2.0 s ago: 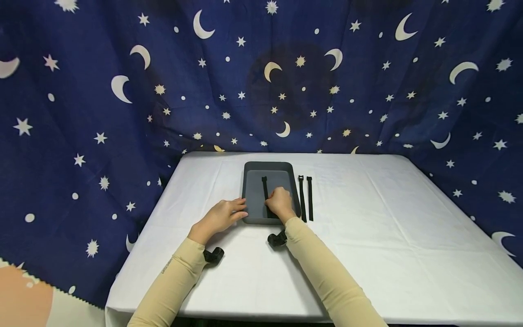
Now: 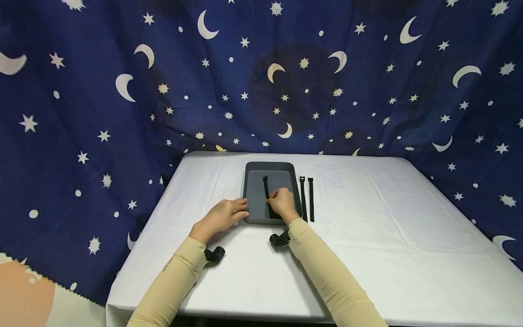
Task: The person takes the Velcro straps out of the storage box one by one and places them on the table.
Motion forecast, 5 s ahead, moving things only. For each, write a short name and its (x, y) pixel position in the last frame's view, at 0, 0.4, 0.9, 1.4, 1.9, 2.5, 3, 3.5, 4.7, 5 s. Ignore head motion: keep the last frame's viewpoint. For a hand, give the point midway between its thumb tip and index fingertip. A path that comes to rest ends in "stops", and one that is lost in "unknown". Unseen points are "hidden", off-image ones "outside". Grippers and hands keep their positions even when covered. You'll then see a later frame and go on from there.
black Velcro strap: (267, 196) (267, 196) (268, 195) (269, 194) (270, 194) (273, 193) (274, 193) (276, 192) stops
right hand: (275, 201) (275, 201) (276, 199) (276, 199) (278, 197) (280, 196) (282, 196) (283, 195) (285, 193) (286, 192)

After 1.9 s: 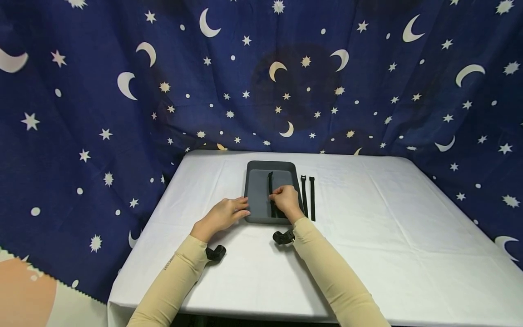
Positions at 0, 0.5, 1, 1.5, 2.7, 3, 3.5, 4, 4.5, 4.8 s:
black Velcro strap: (271, 193) (274, 192) (276, 193) (277, 191) (279, 191) (280, 190) (281, 189) (283, 189) stops
right hand: (279, 196) (282, 195) (283, 195) (284, 194) (286, 192) (287, 191) (288, 189) (291, 188) stops

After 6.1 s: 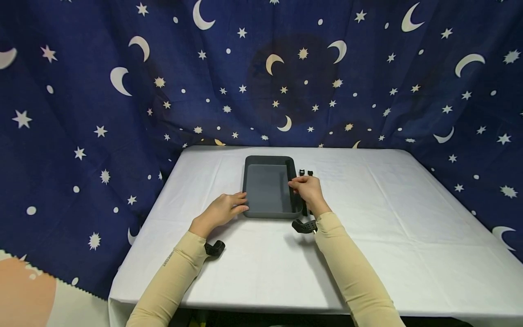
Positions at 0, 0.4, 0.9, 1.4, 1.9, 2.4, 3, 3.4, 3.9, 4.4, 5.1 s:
black Velcro strap: (291, 184) (295, 184) (296, 184) (299, 184) (300, 186) (302, 186) (304, 186) (307, 187) (310, 188) (315, 189) (319, 190)
right hand: (299, 182) (302, 182) (304, 182) (307, 183) (308, 185) (310, 185) (313, 185) (315, 186) (319, 186) (324, 187) (328, 189)

